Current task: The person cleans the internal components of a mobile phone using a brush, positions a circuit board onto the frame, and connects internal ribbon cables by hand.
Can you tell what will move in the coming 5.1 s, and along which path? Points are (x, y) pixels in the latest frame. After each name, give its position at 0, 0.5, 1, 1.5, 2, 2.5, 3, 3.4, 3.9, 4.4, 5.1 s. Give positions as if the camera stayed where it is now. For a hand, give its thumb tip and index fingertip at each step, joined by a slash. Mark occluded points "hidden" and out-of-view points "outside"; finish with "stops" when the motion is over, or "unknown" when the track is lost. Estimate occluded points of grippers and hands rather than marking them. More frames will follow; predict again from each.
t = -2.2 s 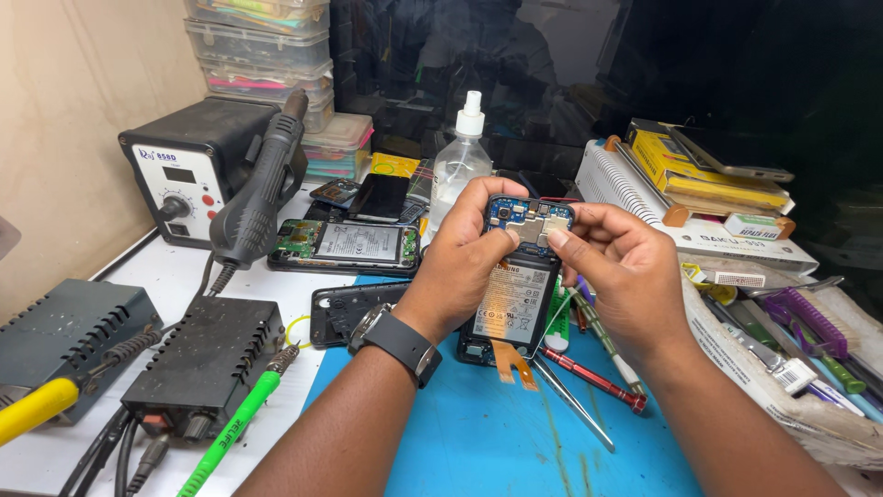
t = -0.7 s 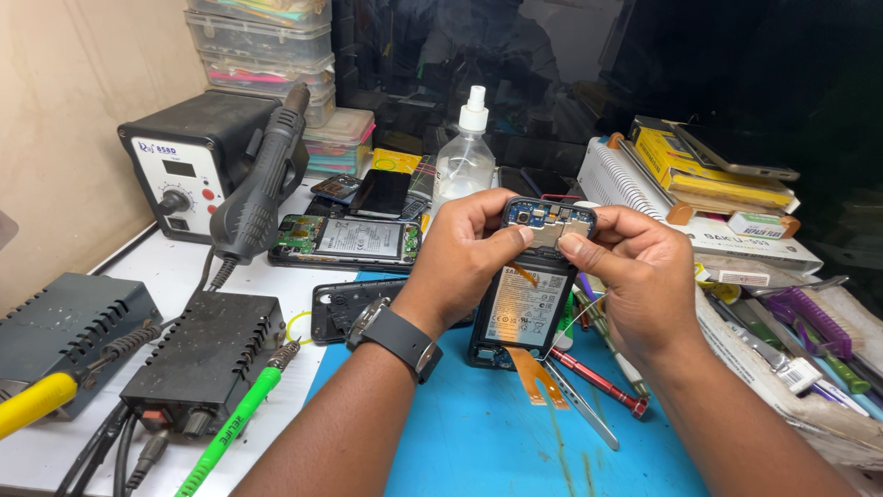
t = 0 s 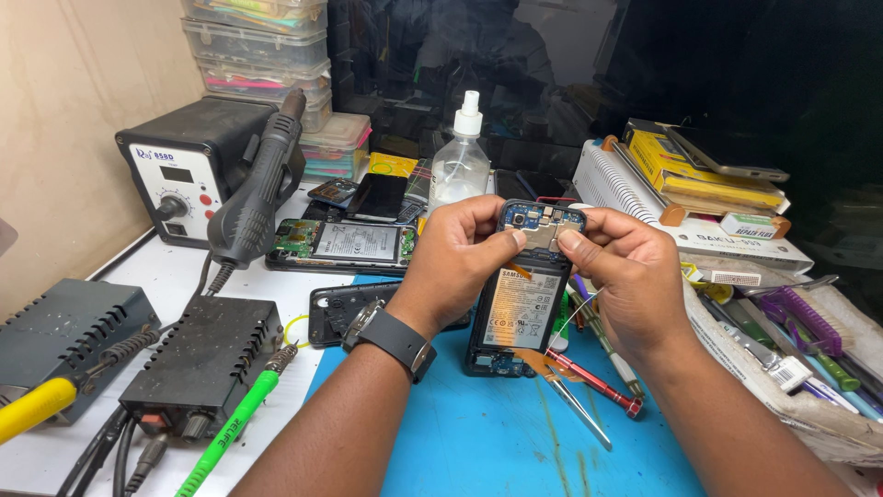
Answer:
opened smartphone with blue circuit board and orange ribbon cables: (521, 291) (541, 285) (538, 282) (533, 281) (532, 280) (526, 279) stops
left hand: (522, 236)/(535, 226) (528, 257)/(549, 222) (524, 254)/(543, 223) (521, 251)/(540, 220) (539, 253)/(538, 220) (533, 246)/(533, 221) stops
right hand: (564, 236)/(557, 224) (584, 228)/(578, 221) (580, 228)/(571, 219) (577, 228)/(569, 218) (575, 229)/(567, 217) (570, 249)/(556, 225) (561, 255)/(553, 223) stops

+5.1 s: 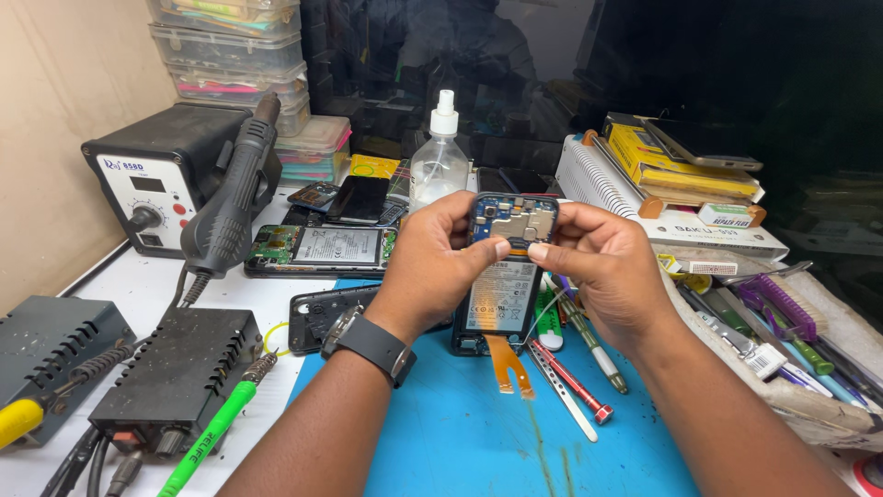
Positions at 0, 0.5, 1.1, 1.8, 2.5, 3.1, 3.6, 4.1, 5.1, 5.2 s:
opened smartphone with blue circuit board and orange ribbon cables: (501, 276) (458, 234) stops
left hand: (508, 247)/(509, 219) (438, 196)/(436, 173) stops
right hand: (535, 254)/(529, 222) (533, 275)/(517, 253) (518, 283)/(508, 262) (517, 283)/(509, 265) (518, 283)/(506, 262) (513, 291)/(502, 261) (516, 284)/(500, 264) (517, 290)/(502, 263) stops

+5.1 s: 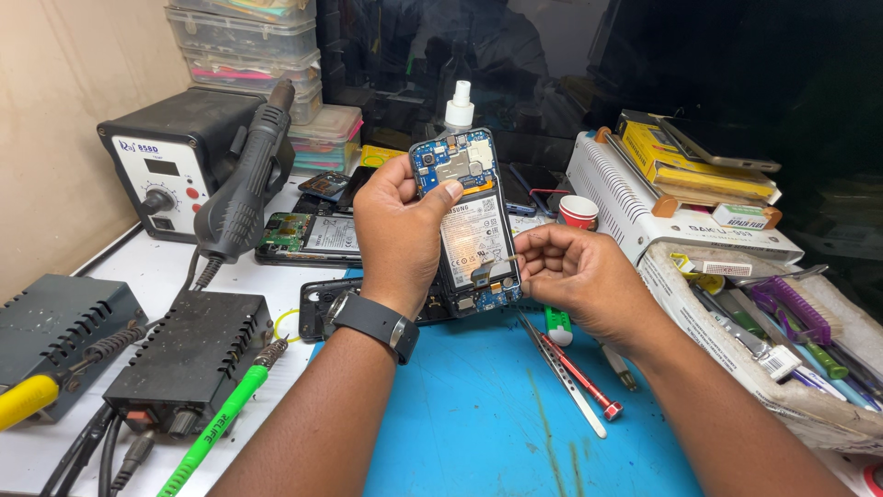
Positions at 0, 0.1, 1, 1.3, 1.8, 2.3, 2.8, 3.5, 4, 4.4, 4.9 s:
opened smartphone with blue circuit board and orange ribbon cables: (468, 224) (468, 224) (472, 229) (474, 230) (478, 236) (486, 246) (487, 248) (491, 254) (494, 259) stops
left hand: (455, 184)/(451, 159) (454, 184)/(450, 159) (459, 187)/(457, 163) (461, 189)/(459, 164) (469, 192)/(466, 170) (478, 201)/(478, 174) (482, 204)/(482, 180) (490, 211)/(490, 189) (497, 216)/(497, 194) (497, 216)/(499, 192) (501, 219)/(503, 189)
right hand: (522, 287)/(510, 254) (523, 286)/(510, 255) (523, 276)/(514, 261) (522, 275)/(514, 262) (524, 261)/(517, 269) (526, 256)/(515, 261) (526, 253)/(515, 258) (535, 242)/(524, 249) (542, 237)/(528, 243) (545, 233)/(530, 241) (548, 229)/(532, 243)

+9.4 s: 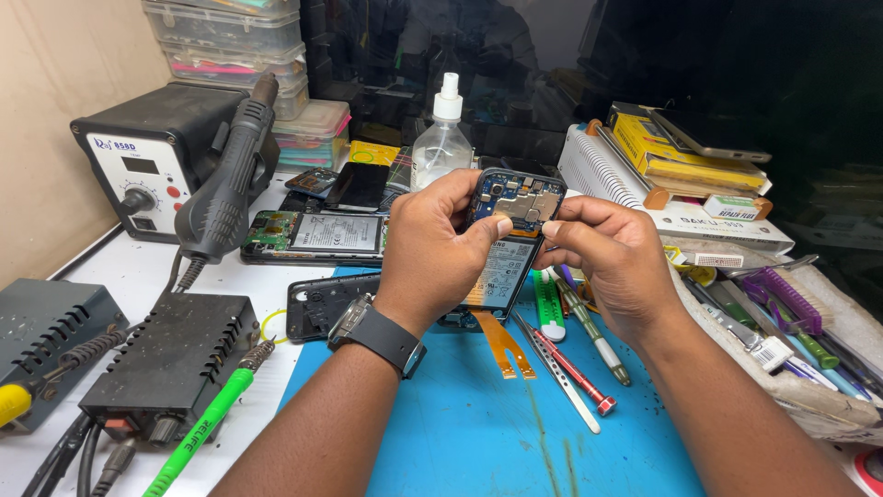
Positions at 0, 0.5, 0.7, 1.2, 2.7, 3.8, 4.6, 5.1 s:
right hand: (550, 226)/(536, 227) (547, 230)/(533, 222) (547, 231)/(531, 217) (545, 233)/(532, 218) (548, 230)/(530, 221) (550, 230)/(533, 225) (549, 230)/(531, 216) (544, 231)/(528, 211)

